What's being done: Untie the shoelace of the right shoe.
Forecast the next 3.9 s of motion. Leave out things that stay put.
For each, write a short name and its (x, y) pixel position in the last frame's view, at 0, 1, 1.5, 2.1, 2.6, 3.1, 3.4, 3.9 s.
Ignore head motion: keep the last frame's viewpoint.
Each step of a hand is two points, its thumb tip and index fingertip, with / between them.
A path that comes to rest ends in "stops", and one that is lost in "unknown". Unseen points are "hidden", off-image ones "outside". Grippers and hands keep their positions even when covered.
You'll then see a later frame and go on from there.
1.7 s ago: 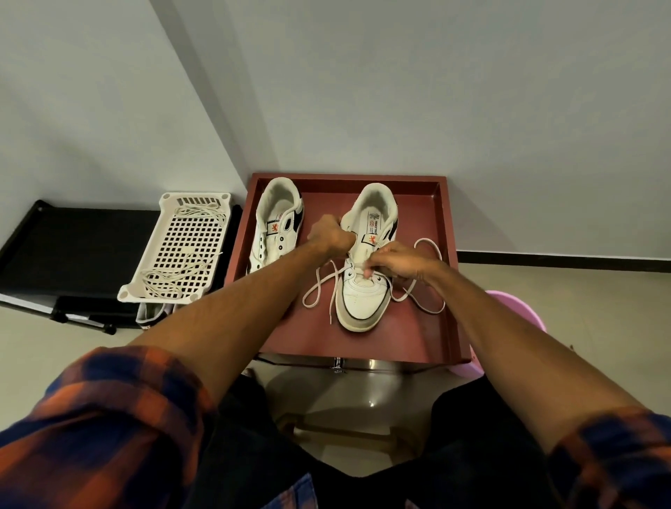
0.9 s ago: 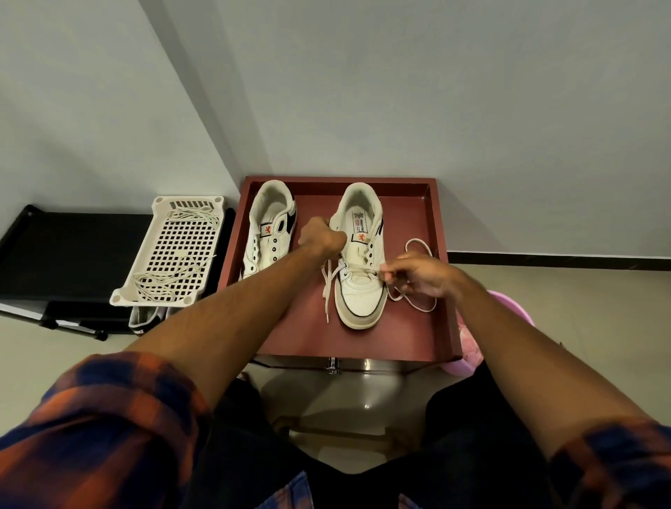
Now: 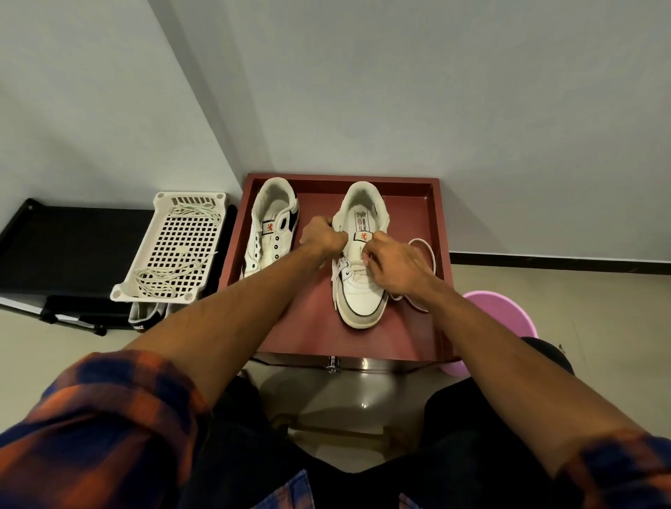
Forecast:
white shoelace: (369, 267) (381, 270) (361, 267) (360, 267) (405, 267) (396, 277) (389, 281) (410, 253)
left hand: (342, 240)/(344, 233) (342, 241)/(344, 231) (340, 240)/(343, 234) (340, 241)/(344, 232) (342, 243)/(344, 234) (351, 251)/(352, 243) (362, 268)/(360, 260) (358, 262)/(358, 264)
right hand: (368, 259)/(366, 260) (390, 265)/(391, 267) (361, 262)/(361, 263) (364, 267)/(362, 259) (418, 258)/(421, 257) (394, 245)/(401, 251) (368, 264)/(379, 266) (368, 268)/(374, 268)

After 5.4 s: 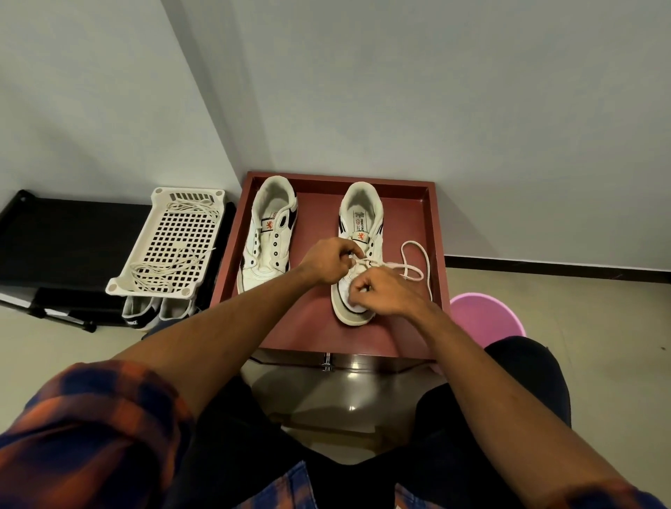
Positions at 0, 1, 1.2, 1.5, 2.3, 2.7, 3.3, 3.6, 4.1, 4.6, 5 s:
white shoelace: (396, 267) (386, 297) (383, 298) (382, 297) (377, 302) (375, 306) (382, 308) (382, 312) (405, 325) (402, 308) (379, 279)
left hand: (346, 260)/(359, 258) (349, 261)/(361, 259) (349, 260)/(360, 259) (349, 261)/(360, 261) (348, 259)/(360, 257) (348, 261)/(360, 260) (351, 261)/(361, 258) (350, 262)/(360, 257) (351, 260)/(359, 255) (361, 258)/(359, 264) (324, 269)/(330, 271)
right hand: (352, 297)/(357, 304) (358, 276)/(376, 276) (362, 274)/(373, 275) (375, 303)/(378, 303) (363, 268)/(370, 268) (357, 290)/(365, 292) (358, 277)/(373, 281) (364, 265)/(369, 265) (394, 325)/(400, 326) (363, 244)/(383, 253) (371, 247)/(380, 252)

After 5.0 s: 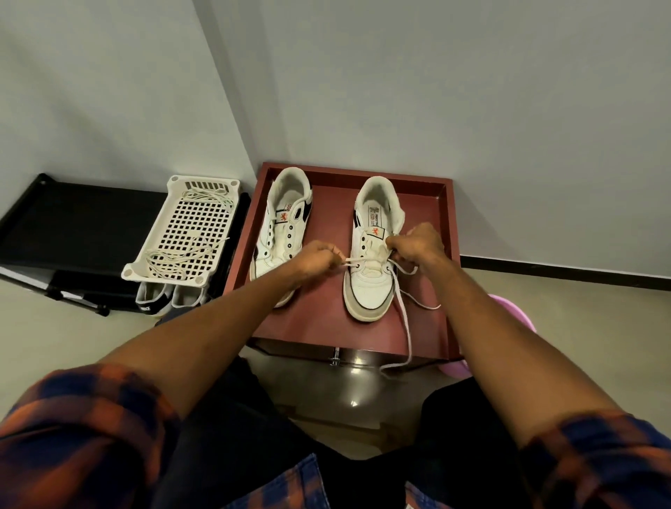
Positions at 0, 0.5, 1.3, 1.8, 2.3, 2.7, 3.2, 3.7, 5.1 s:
white shoelace: (392, 275) (393, 278) (392, 279) (381, 264) (392, 269) (380, 263) (391, 266) (380, 261) (381, 264)
left hand: (337, 262)/(343, 264) (380, 253)/(381, 254) (382, 258)/(383, 256) (326, 261)/(326, 263) (380, 258)/(381, 259) (343, 262)/(333, 264) (381, 259)/(380, 258) (351, 258)/(341, 253) (362, 261)/(361, 259)

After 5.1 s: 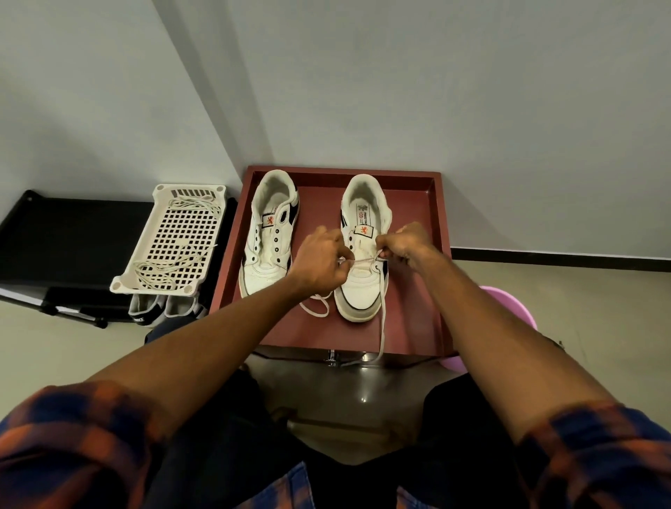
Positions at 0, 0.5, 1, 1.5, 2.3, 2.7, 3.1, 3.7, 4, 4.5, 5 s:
white shoelace: (369, 264) (367, 272) (378, 277) (379, 277) (385, 272) (383, 284) (380, 273) (402, 263) (391, 266) (406, 254) (381, 265)
left hand: (350, 262)/(349, 261) (351, 253)/(336, 243) (374, 270)/(377, 263) (368, 272)/(372, 263) (371, 273)/(371, 265) (365, 293)/(345, 281) (383, 292)/(332, 272) (379, 280)/(330, 272) (379, 278)/(330, 273) (379, 278)/(323, 266) (379, 279)/(327, 270)
right hand: (377, 249)/(382, 249) (370, 245)/(380, 251) (376, 273)/(382, 279) (420, 268)/(422, 275) (396, 281)/(405, 285) (381, 288)/(396, 291) (373, 276)/(383, 282) (417, 259)/(411, 268) (384, 268)/(383, 258) (411, 251)/(412, 251) (376, 265)/(379, 262)

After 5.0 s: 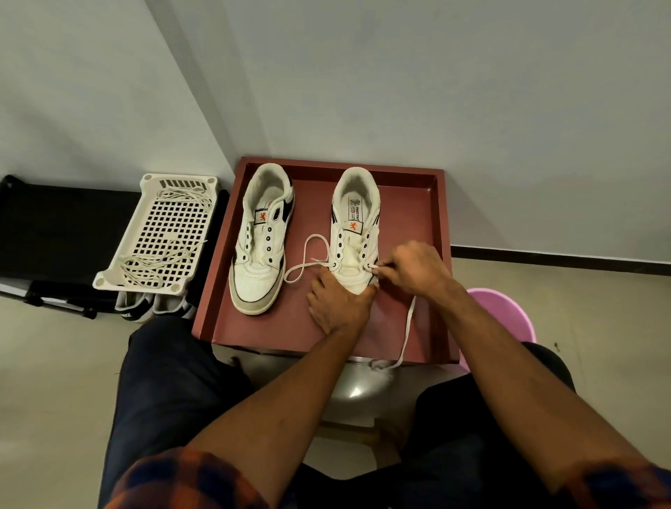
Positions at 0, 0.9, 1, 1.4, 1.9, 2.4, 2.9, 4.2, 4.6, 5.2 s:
white shoelace: (380, 268) (400, 254) (400, 253) (376, 268) (386, 257) (397, 257) (416, 308) (422, 307) (421, 309) (426, 293)
right hand: (374, 267)/(377, 263) (401, 252)/(407, 259) (404, 251)/(407, 256) (372, 268)/(378, 270) (385, 265)/(379, 248) (398, 256)/(403, 260) (377, 269)/(382, 273) (383, 265)/(379, 260) (380, 270)/(380, 272) (413, 252)/(411, 248)

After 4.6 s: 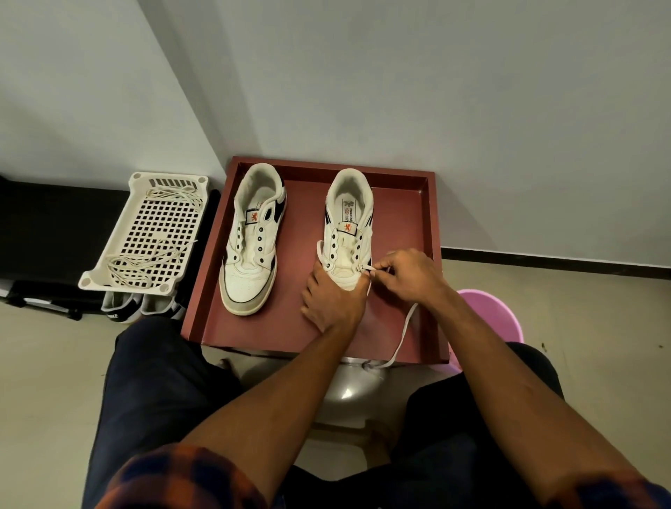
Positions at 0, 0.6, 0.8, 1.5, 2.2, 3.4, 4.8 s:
white shoelace: (412, 309) (417, 293) (410, 311) (419, 295) (413, 306) (412, 306) (395, 285)
left hand: (366, 271)/(318, 267) (361, 270)/(325, 275) (362, 269)/(325, 273) (363, 270)/(319, 269) (362, 270)/(315, 264) (361, 271)/(316, 264) (352, 280)/(312, 265)
right hand: (371, 270)/(372, 272) (404, 252)/(402, 249) (376, 274)/(371, 256) (411, 250)/(406, 252) (398, 252)/(396, 262) (372, 271)/(369, 257) (395, 280)/(390, 275)

